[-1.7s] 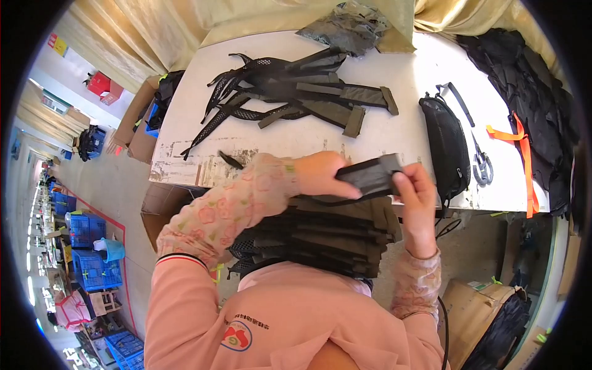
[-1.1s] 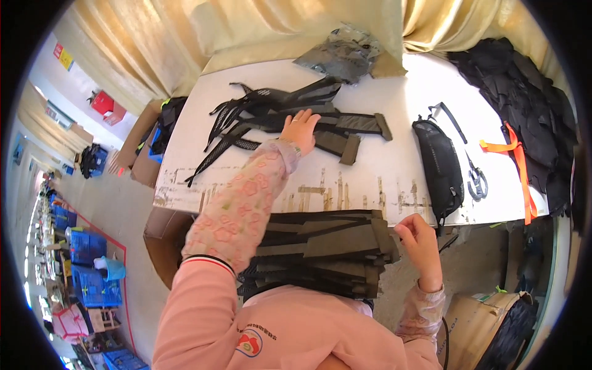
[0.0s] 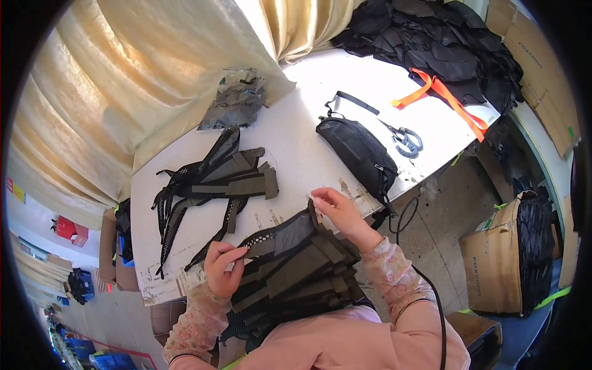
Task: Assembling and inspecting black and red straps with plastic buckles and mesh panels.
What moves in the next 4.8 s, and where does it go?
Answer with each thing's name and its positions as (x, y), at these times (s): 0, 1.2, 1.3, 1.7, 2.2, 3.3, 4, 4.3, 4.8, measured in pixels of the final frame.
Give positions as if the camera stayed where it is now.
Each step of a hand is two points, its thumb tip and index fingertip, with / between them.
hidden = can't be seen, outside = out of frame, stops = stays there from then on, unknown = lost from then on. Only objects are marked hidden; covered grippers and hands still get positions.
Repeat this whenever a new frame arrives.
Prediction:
olive and black mesh strap: (276, 239) (291, 253) (297, 254) (310, 255) (276, 258) (268, 256) hidden hidden hidden
olive and black mesh strap: hidden hidden hidden hidden hidden hidden (234, 216) (248, 236) (292, 246)
left hand: (239, 258)/(245, 250) (299, 233)/(290, 231) (301, 237)/(292, 235) (304, 260)/(294, 257) (290, 242)/(291, 235) (278, 212)/(273, 198) (289, 223)/(286, 219) (301, 233)/(297, 226) (302, 224)/(295, 220)
right hand: (317, 202)/(314, 195) (310, 230)/(303, 216) (311, 229)/(307, 222) (314, 223)/(322, 228) (312, 222)/(307, 231) (315, 234)/(316, 220) (332, 191)/(319, 198) (316, 231)/(308, 208) (295, 225)/(290, 213)

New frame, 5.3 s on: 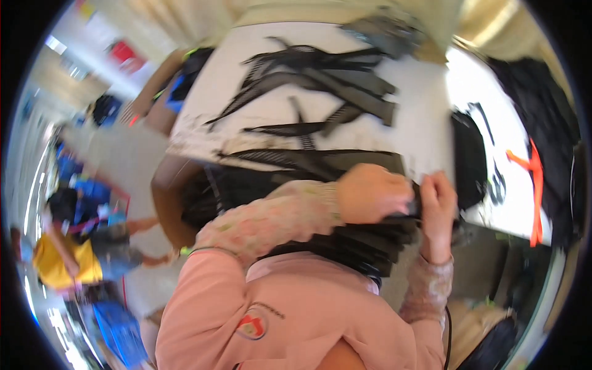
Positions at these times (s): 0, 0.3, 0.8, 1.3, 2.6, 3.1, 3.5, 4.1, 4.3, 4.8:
olive and black mesh strap: (405, 208) (408, 201) (406, 186) (403, 173) hidden hidden hidden hidden hidden hidden
olive and black mesh strap: hidden hidden hidden hidden (407, 167) (430, 184) (417, 185) (423, 210) (424, 206) (412, 187)
left hand: (404, 213)/(399, 203) (409, 210)/(406, 202) (406, 177)/(415, 179) (408, 189)/(401, 184) (365, 178)/(376, 163) (422, 179)/(422, 171) (423, 189)/(414, 176) (418, 215)/(414, 205) (424, 209)/(421, 196) (406, 179)/(419, 183)
right hand: (426, 180)/(429, 192) (424, 191)/(417, 198) (419, 202)/(419, 200) (421, 190)/(426, 183) (449, 161)/(434, 149) (436, 181)/(459, 173) (432, 180)/(429, 168) (444, 189)/(439, 186) (443, 189)/(439, 189) (420, 203)/(416, 197)

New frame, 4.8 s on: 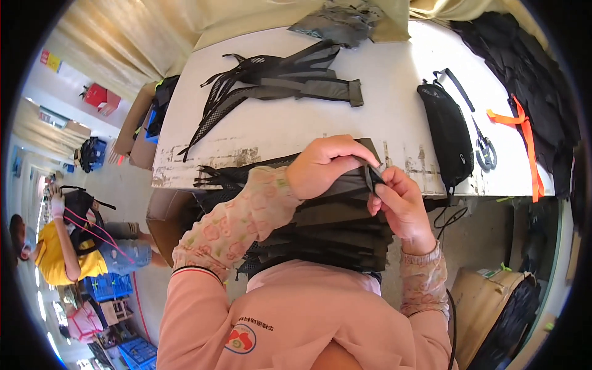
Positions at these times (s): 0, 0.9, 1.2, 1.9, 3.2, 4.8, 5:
large stack of mesh straps: (319, 227) (319, 227) (283, 224) (283, 234) (265, 144) (277, 96) (288, 80)
small pile of mesh straps: (278, 79) (278, 79) (278, 79) (278, 79) (261, 81) (319, 30) (327, 24)
flat gray plastic bag of parts: (338, 23) (338, 23) (338, 23) (338, 23) (338, 23) outside outside
left hand: (359, 169)/(373, 170) (287, 290)/(302, 291) (274, 248)/(301, 248) (284, 256)/(311, 248) (294, 170)/(301, 162) (284, 116)/(293, 114) (277, 98)/(289, 100)
right hand: (382, 190)/(376, 185) (317, 175)/(318, 132) (284, 215)/(277, 171) (295, 232)/(293, 205) (260, 73)/(269, 53) (320, 20)/outside (306, 13)/outside

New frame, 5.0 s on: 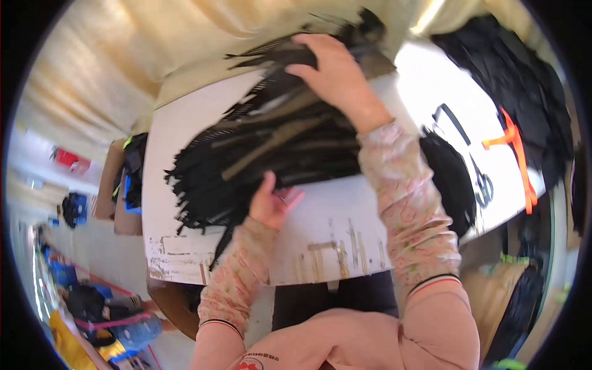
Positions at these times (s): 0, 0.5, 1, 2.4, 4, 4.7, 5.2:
large clear plastic bag with tan contents: hidden hidden hidden hidden hidden (401, 168) (387, 147)
left hand: (266, 176)/(279, 175) (294, 254)/(305, 252) (386, 268)/(385, 268) (469, 237)/(471, 238) (410, 313)/(407, 307) (413, 173)/(418, 160) (384, 141)/(382, 139)
right hand: (293, 73)/(297, 44) (360, 307)/(360, 303) (405, 309)/(408, 305) (389, 257)/(386, 257) (405, 188)/(405, 185) (413, 198)/(412, 198) (409, 198)/(408, 198)

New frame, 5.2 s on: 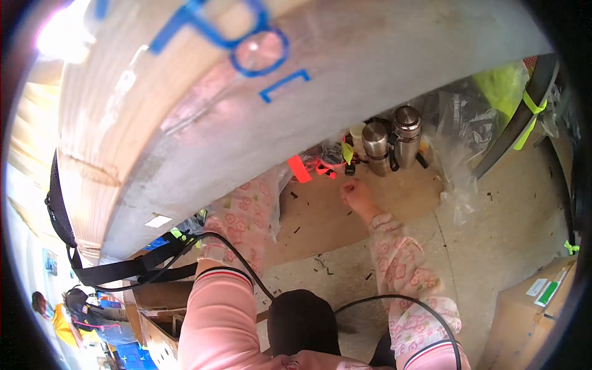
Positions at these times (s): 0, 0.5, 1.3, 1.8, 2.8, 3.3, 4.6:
small clear bag of black buckles: (330, 154) (330, 154) (321, 164) (329, 172) (331, 179) (331, 182) (336, 308)
large clear plastic bag with tan contents: (263, 123) (249, 108) (261, 90) (252, 89) (259, 91) (269, 91) hidden
left hand: (270, 117)/(268, 116) (182, 126)/(176, 125) (229, 113)/(230, 105) (243, 120)/(247, 122) (251, 110)/(242, 117) (253, 120)/(248, 107) (269, 302)/(272, 297)
right hand: (347, 189)/(346, 189) (320, 185)/(319, 181) (344, 157)/(341, 157) (359, 180)/(369, 172) (350, 173)/(343, 172) (344, 171)/(333, 166) (377, 320)/(359, 278)

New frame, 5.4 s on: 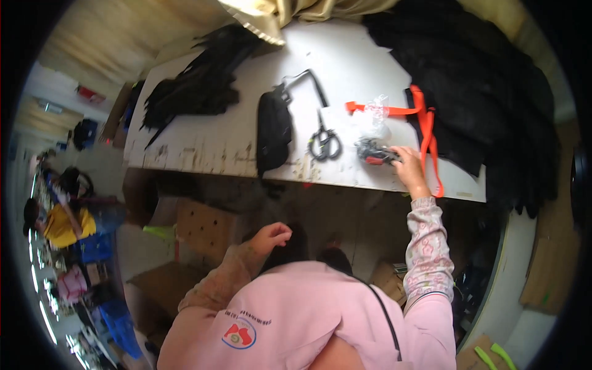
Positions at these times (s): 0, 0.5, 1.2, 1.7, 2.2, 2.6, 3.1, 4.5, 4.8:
small clear bag of black buckles: (375, 146) (403, 151) (403, 151) hidden hidden hidden hidden hidden hidden
dark stained pad: hidden hidden (220, 218) (209, 232) hidden hidden hidden (204, 239) (209, 238)
left hand: (292, 235)/(293, 233) (233, 228)/(221, 232) (230, 251)/(210, 258) (234, 262)/(213, 266) (235, 262)/(214, 265) (235, 267)/(213, 267) unknown
right hand: (401, 163)/(400, 151) (358, 237)/(355, 237) (241, 220)/(238, 221) (219, 238)/(218, 231) (217, 242)/(215, 246) (219, 254)/(220, 264) (219, 254)/(218, 261) (221, 249)/(211, 241) (224, 241)/(216, 234)

